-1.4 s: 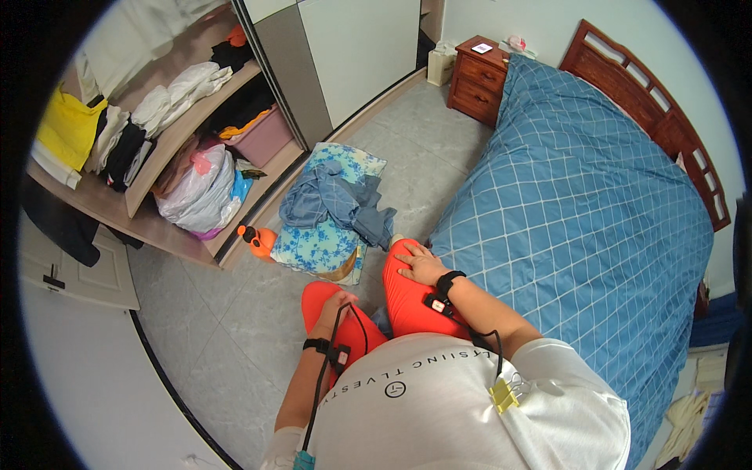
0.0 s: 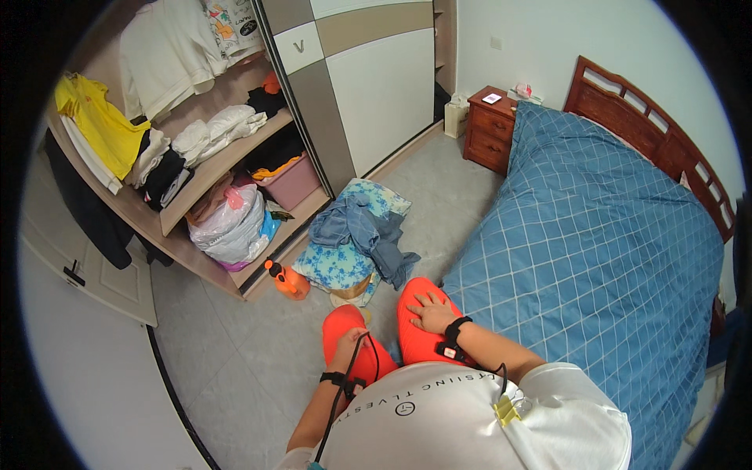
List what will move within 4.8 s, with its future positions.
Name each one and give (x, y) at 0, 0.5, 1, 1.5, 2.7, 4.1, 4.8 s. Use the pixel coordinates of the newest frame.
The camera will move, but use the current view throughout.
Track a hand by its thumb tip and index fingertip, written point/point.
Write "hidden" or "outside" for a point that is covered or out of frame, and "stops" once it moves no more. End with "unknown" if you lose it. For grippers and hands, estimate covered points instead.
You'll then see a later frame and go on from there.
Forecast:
left hand: (365, 333)/(368, 332) (365, 330)/(368, 331) (364, 328)/(370, 329) (357, 324)/(363, 325) (355, 333)/(341, 316) (337, 326)/(336, 325) (339, 327)/(334, 324)
right hand: (413, 323)/(410, 307) (412, 320)/(410, 305) (412, 320)/(409, 304) (412, 312)/(409, 298) stops

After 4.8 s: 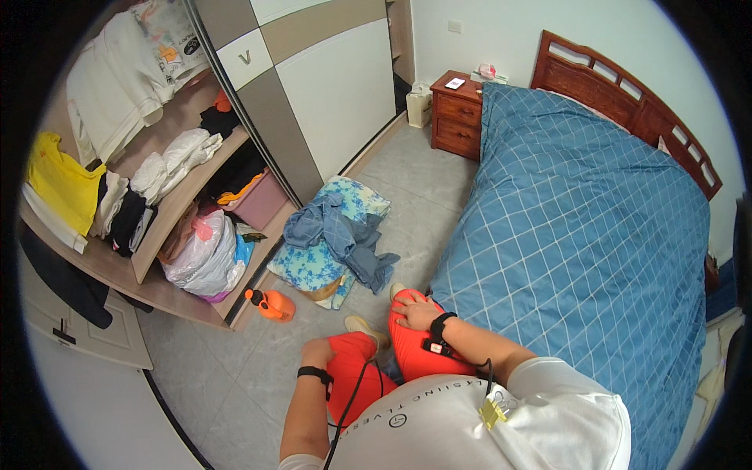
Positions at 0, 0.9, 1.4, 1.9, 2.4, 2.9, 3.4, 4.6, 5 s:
left hand: (332, 352)/(327, 348) (347, 364)/(336, 353) (355, 364)/(349, 349) (347, 374)/(343, 356) (345, 367)/(349, 360) (340, 351)/(344, 350) (290, 250)/(290, 256) (374, 115)/(372, 120) (374, 112)/(373, 117)
right hand: (399, 323)/(394, 310) (398, 324)/(393, 310) (400, 312)/(397, 300) (474, 327)/(475, 310) (478, 350)/(483, 333) (423, 317)/(432, 318) (443, 256)/(445, 262) (449, 143)/(447, 147) (454, 118)/(454, 122)

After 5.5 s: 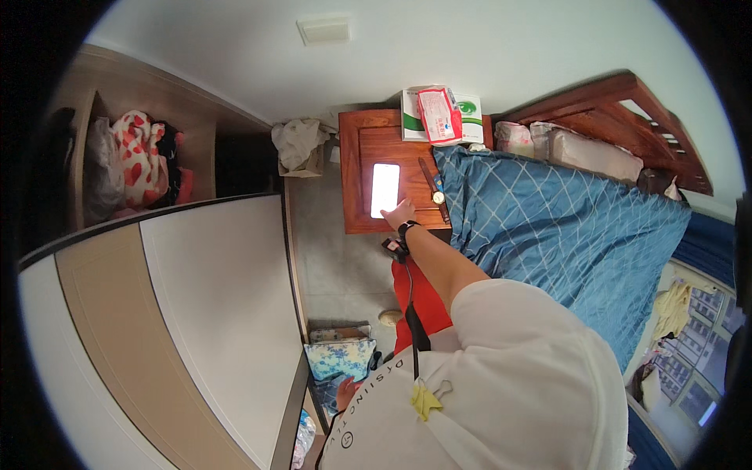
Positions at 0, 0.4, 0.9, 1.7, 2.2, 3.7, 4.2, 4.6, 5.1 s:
left hand: (350, 386)/(352, 378) (361, 383)/(360, 377) (368, 386)/(369, 381) (376, 378)/(376, 373) (402, 387)/(399, 382) (473, 426)/(472, 422) (473, 443)/(473, 439) outside/(457, 469) (465, 460)/(467, 455)
right hand: (381, 212)/(409, 197) (374, 207)/(409, 193) (368, 210)/(403, 192) (384, 203)/(405, 178) (345, 267)/(344, 266) (393, 429)/(393, 424) (390, 442)/(387, 437) outside outside

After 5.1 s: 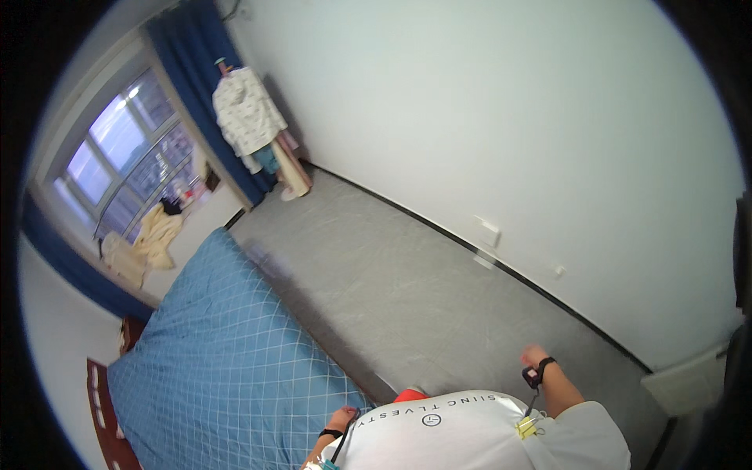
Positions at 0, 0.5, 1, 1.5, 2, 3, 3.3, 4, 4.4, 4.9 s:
left hand: (357, 414)/(354, 411) (315, 355)/(317, 357) (295, 304)/(297, 309) (271, 298)/(271, 303) (224, 236)/(226, 238) (187, 237)/(188, 240) (185, 240)/(186, 243) (169, 259)/(171, 261) (171, 252)/(173, 254) (148, 246)/(150, 250)
right hand: (522, 353)/(520, 355) (428, 292)/(429, 295) (392, 219)/(395, 220) (273, 188)/(274, 189) (283, 173)/(285, 177) (213, 188)/(215, 190) (188, 195)/(189, 196) (160, 221)/(162, 223) (153, 220)/(150, 215) (144, 223)/(142, 225)

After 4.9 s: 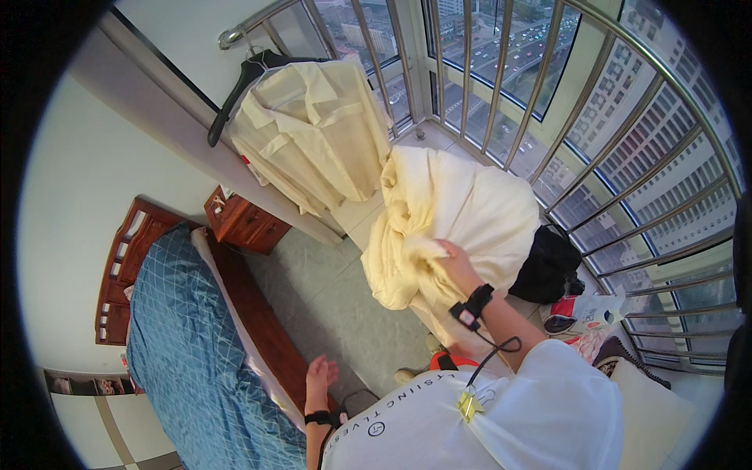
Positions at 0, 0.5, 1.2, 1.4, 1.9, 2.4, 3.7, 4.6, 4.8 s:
cream yellow quilt: (447, 235) (429, 256) (404, 287) (404, 292) (402, 306) (385, 311) outside outside outside
left hand: (324, 362)/(325, 357) (380, 347)/(381, 334) (326, 433)/(327, 428) (335, 445)/(335, 439) (365, 448)/(361, 444) (382, 434)/(380, 428) outside outside outside
right hand: (435, 260)/(429, 245) (376, 397)/(360, 397) (477, 199)/(489, 192) (455, 198)/(476, 191) (441, 240)/(462, 232) (413, 285)/(409, 273) outside outside outside

